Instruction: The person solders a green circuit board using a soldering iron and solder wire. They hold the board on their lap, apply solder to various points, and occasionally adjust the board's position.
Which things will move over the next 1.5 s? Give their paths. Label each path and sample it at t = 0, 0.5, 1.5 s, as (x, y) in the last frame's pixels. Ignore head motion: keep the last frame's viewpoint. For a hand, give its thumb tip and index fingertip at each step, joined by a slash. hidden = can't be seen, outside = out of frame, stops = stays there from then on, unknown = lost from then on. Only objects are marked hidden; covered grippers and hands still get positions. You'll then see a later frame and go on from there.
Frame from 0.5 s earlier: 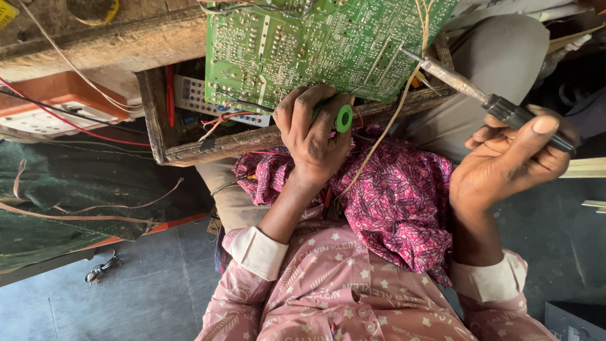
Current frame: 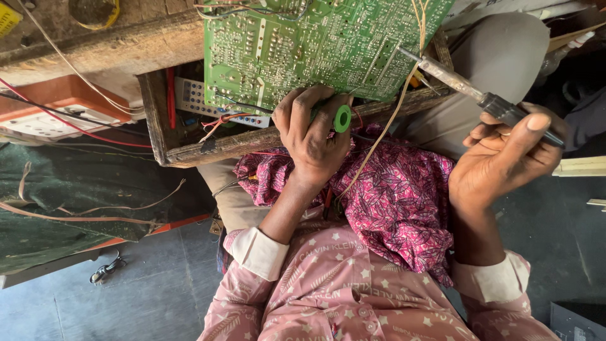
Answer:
black-handled soldering iron: (487, 100) (594, 31) outside
green spool of solder wire: (342, 118) (312, 142) (120, 120)
left hand: (347, 103)/(343, 94) (328, 117)/(318, 113) (128, 95)/(127, 95)
right hand: (537, 126)/(515, 121) outside/(593, 64) (220, 30)/(223, 11)

